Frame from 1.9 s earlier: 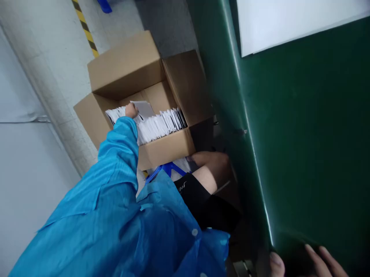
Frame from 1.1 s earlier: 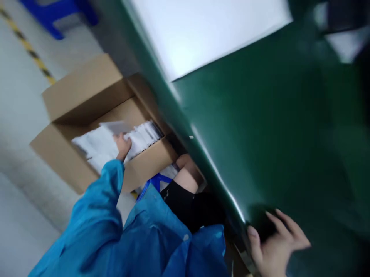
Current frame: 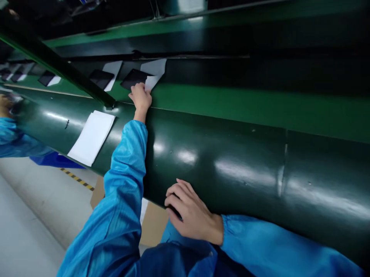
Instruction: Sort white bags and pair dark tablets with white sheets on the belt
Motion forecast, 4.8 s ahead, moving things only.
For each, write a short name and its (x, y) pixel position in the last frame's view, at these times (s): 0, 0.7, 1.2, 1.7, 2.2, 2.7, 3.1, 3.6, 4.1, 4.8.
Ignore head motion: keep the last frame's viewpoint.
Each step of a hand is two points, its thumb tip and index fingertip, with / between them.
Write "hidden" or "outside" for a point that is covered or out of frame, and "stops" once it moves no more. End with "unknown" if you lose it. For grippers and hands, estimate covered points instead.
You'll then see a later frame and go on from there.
black tablet: (136, 79) (181, 136) (219, 154) (248, 148) (267, 130) (263, 129) (263, 131) (261, 138) (260, 141) (247, 163)
white sleeve bag: (154, 72) (198, 112) (187, 150) (192, 143) (164, 114) (166, 117) (167, 124) (169, 126) (171, 123) (196, 118)
left hand: (149, 84)/(147, 89) (181, 164)/(188, 161) (182, 188)/(189, 189) (205, 188)/(202, 191) (201, 129)/(194, 136) (201, 142)/(202, 139) (205, 137)/(203, 140) (204, 135)/(203, 139) (205, 136)/(204, 140) (229, 157)/(224, 161)
right hand: (168, 209)/(166, 210) (200, 154)/(201, 138) (245, 152)/(247, 138) (273, 156)/(279, 138) (306, 136)/(304, 131) (306, 135)/(300, 130) (303, 136)/(302, 132) (295, 142)/(304, 136) (289, 145)/(303, 140) (261, 167)/(257, 154)

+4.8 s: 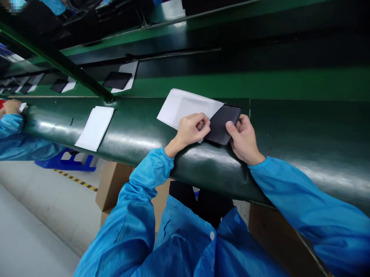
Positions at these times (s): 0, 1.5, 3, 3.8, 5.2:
white sleeve bag: (188, 110) (288, 128) stops
black tablet: (117, 80) (117, 80) (203, 115) (208, 122) (207, 123)
white sleeve bag: (128, 74) (128, 74) (218, 147) (145, 139) (162, 111)
left hand: (207, 124)/(204, 128) (142, 90)/(138, 91) (191, 153)/(196, 154) (167, 131)/(160, 137) (181, 111)/(174, 120)
right hand: (227, 122)/(228, 119) (264, 120)/(265, 107) (225, 119)/(225, 117) (237, 110)/(234, 111) (227, 117)/(224, 112)

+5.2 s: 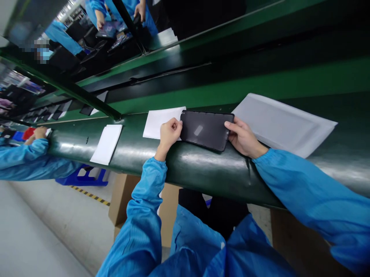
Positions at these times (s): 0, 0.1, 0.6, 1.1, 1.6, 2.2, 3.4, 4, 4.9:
white sleeve bag: (283, 125) (283, 125) (283, 125) (283, 125) (283, 125) (283, 125) (280, 94) (282, 98) (284, 92)
white sleeve bag: (162, 123) (165, 121) (177, 125) (205, 123) (202, 97) (298, 129) (279, 106) (280, 107) (281, 103)
left hand: (181, 121)/(175, 129) (185, 122)/(179, 131) (200, 126)/(194, 136) (205, 141)/(202, 123) (186, 117)/(192, 104) (250, 142)/(263, 130) (234, 119)/(238, 105) (229, 111)/(234, 92) (230, 108)/(232, 95)
right hand: (222, 122)/(220, 118) (221, 123)/(218, 119) (209, 137)/(203, 130) (217, 127)/(214, 123) (197, 172)/(198, 173) (195, 186)/(199, 187) (284, 121)/(326, 95) (293, 115)/(306, 108) (293, 114)/(318, 97)

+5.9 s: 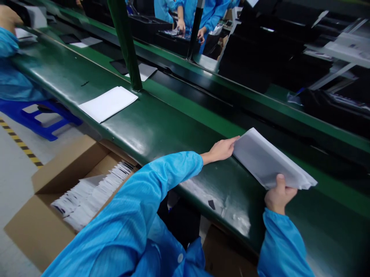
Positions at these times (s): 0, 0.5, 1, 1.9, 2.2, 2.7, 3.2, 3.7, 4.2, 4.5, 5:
white sleeve bag: (275, 155) (276, 155) (276, 155) (272, 162) (271, 164) (269, 162) (268, 162) (267, 162) (264, 168) (249, 174) (238, 178)
white sleeve bag: (270, 161) (270, 161) (270, 161) (267, 170) (267, 171) (264, 169) (263, 169) (262, 168) (260, 173) (248, 174) (240, 177)
left hand: (233, 144)/(241, 136) (233, 144)/(242, 138) (232, 144)/(243, 138) (236, 153)/(259, 143) (236, 154)/(257, 151) (236, 153)/(257, 150) (236, 153)/(258, 150) (235, 154)/(254, 149) (241, 151)/(252, 142) (236, 149)/(240, 145) (234, 154)/(239, 152)
right hand: (277, 173)/(280, 172) (287, 177)/(282, 175) unknown

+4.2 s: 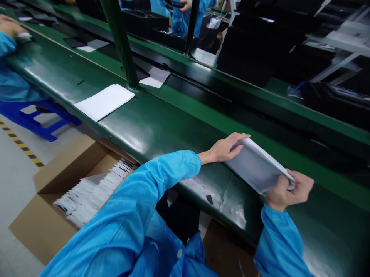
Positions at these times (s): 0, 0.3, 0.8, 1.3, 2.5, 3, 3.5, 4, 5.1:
white sleeve bag: (261, 162) (247, 168) (236, 172) (236, 174) (232, 179) (230, 183) (227, 177) (229, 178) (227, 185)
white sleeve bag: (258, 166) (246, 168) (238, 171) (238, 172) (234, 177) (233, 180) (231, 176) (232, 177) (230, 184)
left hand: (239, 146)/(249, 136) (234, 143)/(238, 139) (232, 149)/(237, 147) (231, 149)/(238, 147) (233, 149)/(235, 148) (232, 152)/(235, 152) (232, 151)/(239, 145) (230, 152)/(238, 149) (229, 157)/(241, 156)
right hand: (279, 173)/(280, 170) (271, 169)/(271, 167) (255, 165)/(255, 165) (240, 151)/(236, 152) (241, 158)/(236, 152) (238, 158)/(235, 154) (243, 153)/(243, 156) (243, 154)/(243, 156) (238, 155)/(244, 157)

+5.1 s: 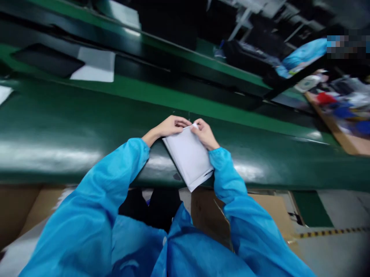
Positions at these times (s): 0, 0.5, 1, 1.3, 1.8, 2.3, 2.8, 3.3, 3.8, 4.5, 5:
white sleeve bag: (187, 158) (183, 157) (207, 147) (226, 148) (232, 153) (232, 153) (232, 153) (232, 153) (232, 153) hidden hidden
white sleeve bag: (189, 155) (186, 155) (209, 145) (228, 146) (234, 152) (234, 152) (234, 152) (234, 152) (234, 152) hidden hidden
black tablet: (48, 60) (48, 60) (48, 60) (48, 60) (37, 58) (82, 59) (154, 61) (182, 92) (162, 93) (141, 112) hidden
white sleeve bag: (95, 65) (95, 65) (95, 65) (95, 65) (95, 65) (95, 65) (95, 65) (95, 65) (123, 69) (85, 108) (82, 106)
left hand: (181, 132)/(191, 127) (184, 129)/(188, 124) (171, 116)/(174, 113) (121, 98)/(120, 91) (95, 72)/(88, 78) unknown
right hand: (187, 127)/(194, 126) (186, 124)/(191, 125) (210, 138)/(210, 134) (234, 142)/(233, 140) (161, 156)/(154, 160) (173, 122)/(172, 122) (190, 123)/(185, 120) (170, 121)/(167, 116) (164, 133)/(158, 129) (159, 130)/(161, 131) unknown

